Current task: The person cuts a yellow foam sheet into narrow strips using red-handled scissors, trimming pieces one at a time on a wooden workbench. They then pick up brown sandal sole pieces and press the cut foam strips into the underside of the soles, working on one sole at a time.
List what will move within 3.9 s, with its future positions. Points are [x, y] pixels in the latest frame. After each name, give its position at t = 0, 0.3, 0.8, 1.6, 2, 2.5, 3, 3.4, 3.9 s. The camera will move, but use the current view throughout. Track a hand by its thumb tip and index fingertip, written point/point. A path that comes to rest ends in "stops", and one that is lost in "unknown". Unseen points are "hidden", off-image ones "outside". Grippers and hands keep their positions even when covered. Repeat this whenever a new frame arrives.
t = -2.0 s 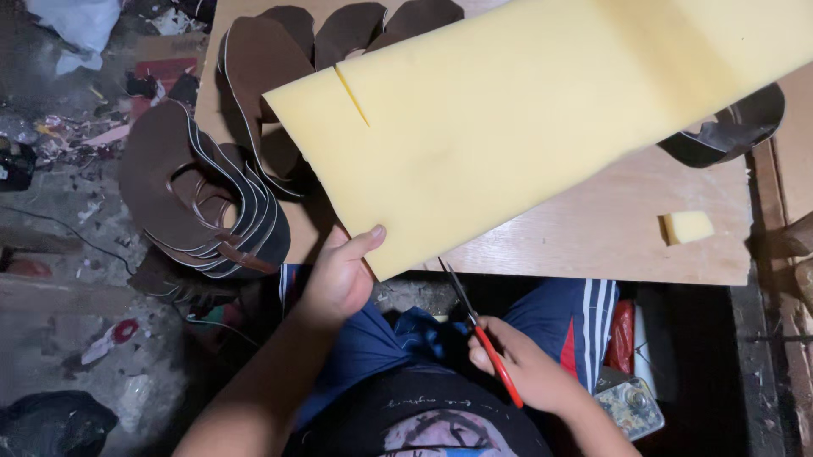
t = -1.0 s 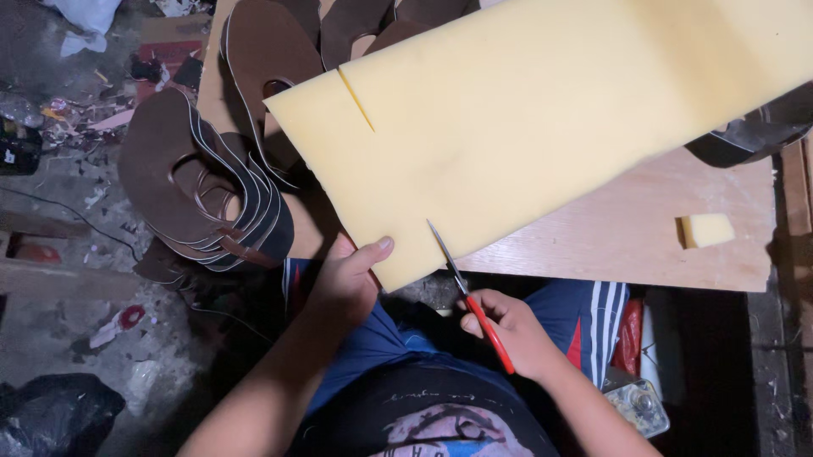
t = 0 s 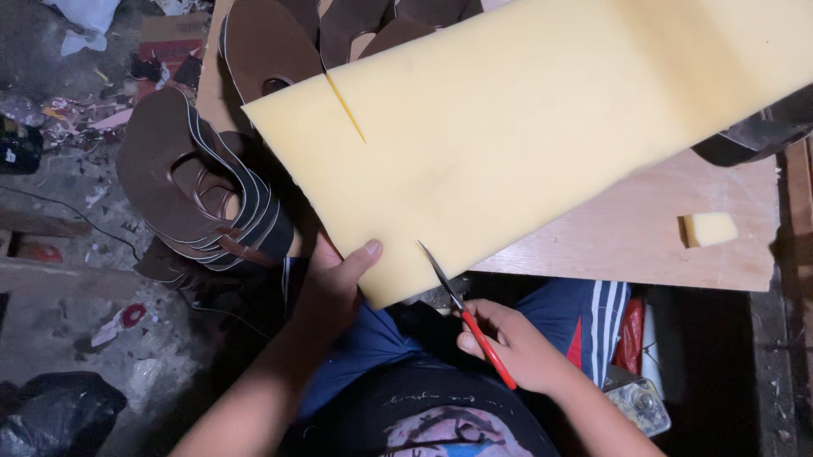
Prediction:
red-handled scissors: [464, 311] [456, 306] [458, 313] [462, 317] [470, 325] [450, 316] [451, 321] [439, 307] [439, 313]
large yellow foam sheet: [533, 121] [535, 140] [534, 136] [540, 162] [541, 166] [535, 165] [531, 165] [532, 168] [558, 141]
left hand: [376, 245]/[378, 208] [382, 269]/[386, 237] [359, 247]/[354, 209] [367, 272]/[362, 238] [361, 268]/[362, 240] [368, 286]/[366, 252] [349, 264]/[351, 242] [360, 272]/[355, 245] [318, 270]/[329, 247]
right hand: [456, 340]/[461, 327] [448, 331]/[448, 319] [453, 341]/[453, 325] [453, 342]/[457, 333] [471, 354]/[477, 354] [446, 345]/[465, 347] [450, 356]/[465, 353] [430, 339]/[443, 334] [431, 348]/[440, 330]

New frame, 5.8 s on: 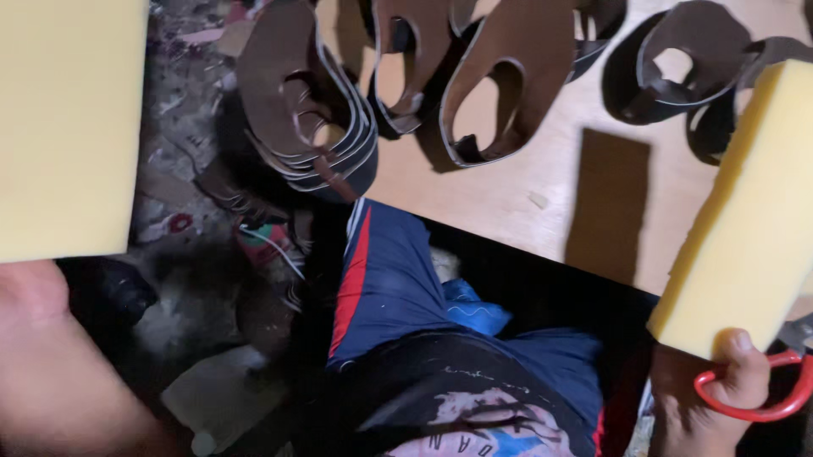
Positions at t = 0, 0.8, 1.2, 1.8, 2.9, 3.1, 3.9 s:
red-handled scissors: [781, 374] [751, 310] [640, 282] [602, 292] [572, 292] [573, 295] [575, 283]
large yellow foam sheet: [66, 127] [257, 216] stops
wide yellow foam strip: [750, 209] [710, 197] [492, 211] [490, 181] [514, 168] [494, 185] [499, 197]
left hand: outside [171, 299]/[149, 297] [427, 308]/[439, 265] [558, 205]/[568, 196] [516, 175]/[554, 180] [561, 198]/[570, 187] [566, 218]/[576, 208]
right hand: [737, 338]/[726, 294] [693, 314]/[693, 273] [592, 332]/[579, 279] [577, 312]/[574, 297] [542, 317]/[560, 272] [545, 315]/[565, 269] [547, 301]/[560, 276]

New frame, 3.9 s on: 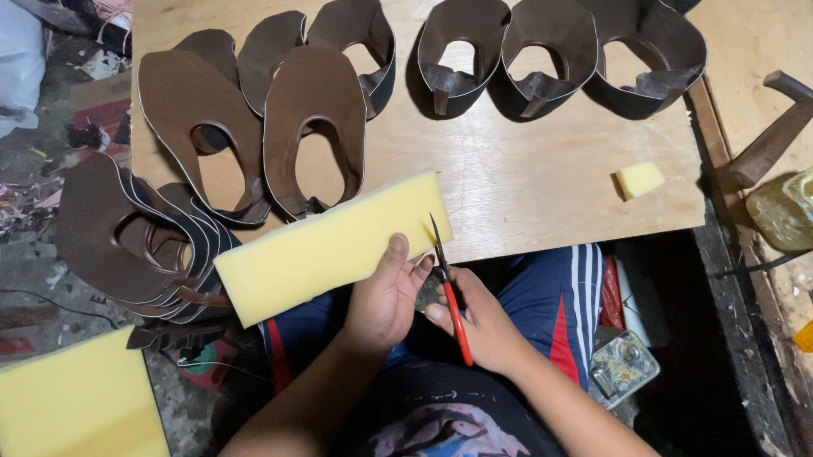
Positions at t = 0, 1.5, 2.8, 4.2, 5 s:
red-handled scissors: [447, 282] [444, 267] [441, 283] [500, 210] [459, 269]
wide yellow foam strip: [333, 248] [335, 249] [333, 252] [267, 170] [269, 174]
small yellow foam piece: hidden hidden hidden [456, 205] [397, 209]
left hand: [396, 239]/[409, 221] [401, 238]/[405, 233] [386, 243]/[396, 228] [321, 189]/[351, 193] [396, 221]/[402, 203]
right hand: [428, 312]/[436, 280] [433, 284]/[442, 294] [429, 303]/[434, 297] [479, 229]/[508, 210] [448, 298]/[447, 283]

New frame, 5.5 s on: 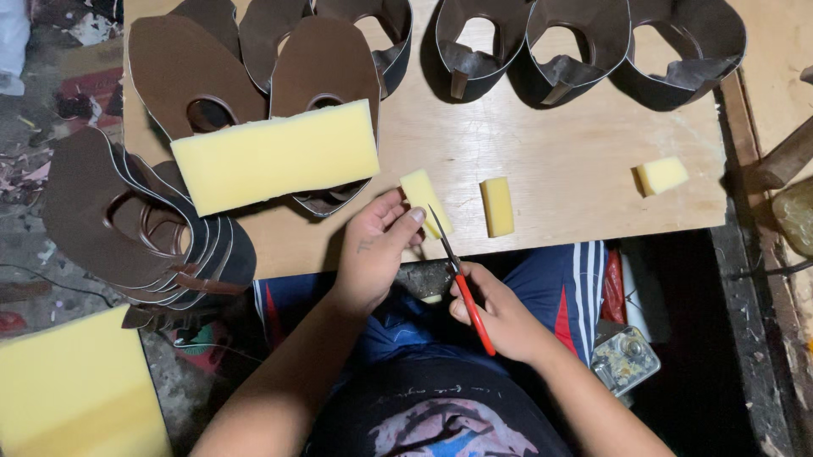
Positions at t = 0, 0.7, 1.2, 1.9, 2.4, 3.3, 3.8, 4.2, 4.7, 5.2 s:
red-handled scissors: [459, 274] [460, 277] [458, 265] [497, 216] [493, 232] [468, 274] [470, 275] [467, 266] [477, 235] [507, 238]
small yellow foam piece: [497, 206] [497, 206] [497, 206] [499, 182] [467, 222] [438, 194] [436, 193] [450, 207] [454, 182] [457, 138]
small yellow foam piece: [426, 203] [428, 207] [442, 215] [427, 168] [439, 149] stops
thin yellow foam stick: hidden hidden hidden hidden hidden hidden hidden hidden [489, 162] [543, 141]
left hand: [419, 214]/[424, 192] [421, 216]/[423, 190] [434, 229]/[419, 195] [425, 186]/[409, 159] [456, 247]/[462, 232] [428, 218]/[434, 201] [427, 216]/[431, 189] [439, 228]/[425, 194] [450, 197]/[441, 164] [352, 209]/[359, 205]
right hand: [451, 308]/[447, 275] [456, 302]/[452, 292] [450, 290]/[448, 278] [485, 246]/[511, 227] [460, 268]/[488, 243] [455, 300]/[459, 271] [461, 297]/[465, 293] [457, 289]/[459, 274] [468, 252]/[472, 258] [495, 253]/[486, 257]

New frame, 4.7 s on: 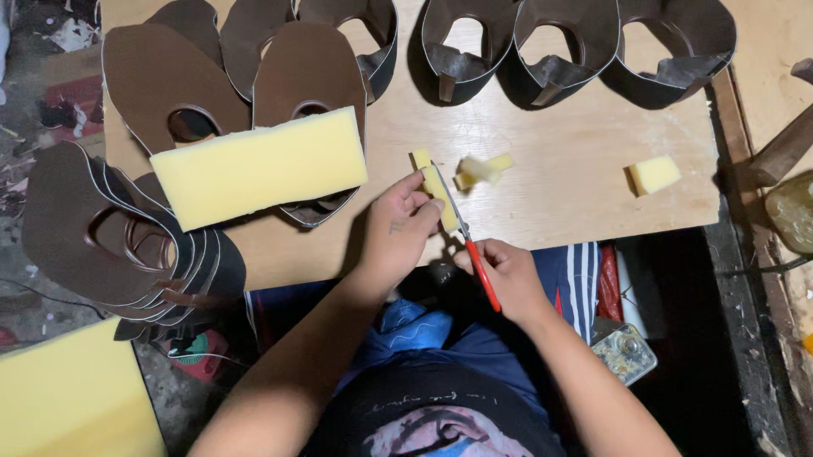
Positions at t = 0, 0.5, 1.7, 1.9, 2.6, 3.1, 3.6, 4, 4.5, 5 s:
red-handled scissors: [469, 241] [500, 243] [449, 269] stops
wide yellow foam strip: [260, 168] [260, 168] [352, 210] [356, 214] [361, 216] [357, 218] stops
small yellow foam piece: [440, 199] [437, 167] stops
thin yellow foam stick: [478, 170] [530, 147] stops
left hand: [441, 204]/[430, 170] [341, 220]/[347, 215] [393, 233]/[398, 209] [399, 237]/[404, 216] [400, 237]/[408, 220] [397, 239]/[407, 223] [400, 239]/[410, 224] [401, 238]/[411, 223] [399, 241]/[405, 225] [380, 232]/[393, 220]
right hand: [461, 259]/[465, 264] [488, 259]/[479, 263] [434, 296]/[439, 264] [433, 297]/[438, 261] [434, 296]/[441, 260] [433, 297]/[439, 262] [433, 297]/[438, 264] [434, 296]/[440, 262] [437, 290]/[440, 285] [438, 297]/[440, 292]

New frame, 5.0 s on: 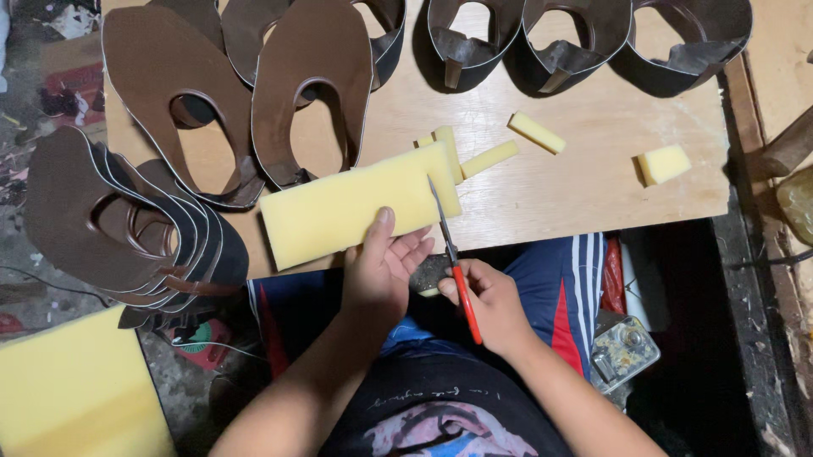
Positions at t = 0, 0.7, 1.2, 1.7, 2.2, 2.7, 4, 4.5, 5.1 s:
red-handled scissors: [455, 261] [455, 256] [470, 249] [553, 202] [507, 245] [510, 247] [467, 282] [469, 282] [471, 269]
wide yellow foam strip: [361, 204] [369, 224] [342, 205] [361, 209] stops
small yellow foam block: hidden hidden [514, 200] [525, 198] [471, 245] [460, 247] [432, 210] [433, 213] [453, 223]
left hand: [385, 217]/[398, 206] [402, 232]/[406, 219] [378, 208]/[393, 205] [439, 265]/[446, 273] [455, 268]/[465, 240] [455, 263]/[462, 241] [430, 229]/[427, 200] [427, 228]/[406, 180] [448, 241]/[443, 191]
right hand: [443, 284]/[445, 280] [445, 274]/[446, 281] [454, 271]/[476, 267] [511, 222]/[544, 213] [465, 273]/[483, 233] [469, 283]/[479, 255] [454, 308]/[457, 289] [459, 309]/[464, 299] [459, 289]/[460, 275]

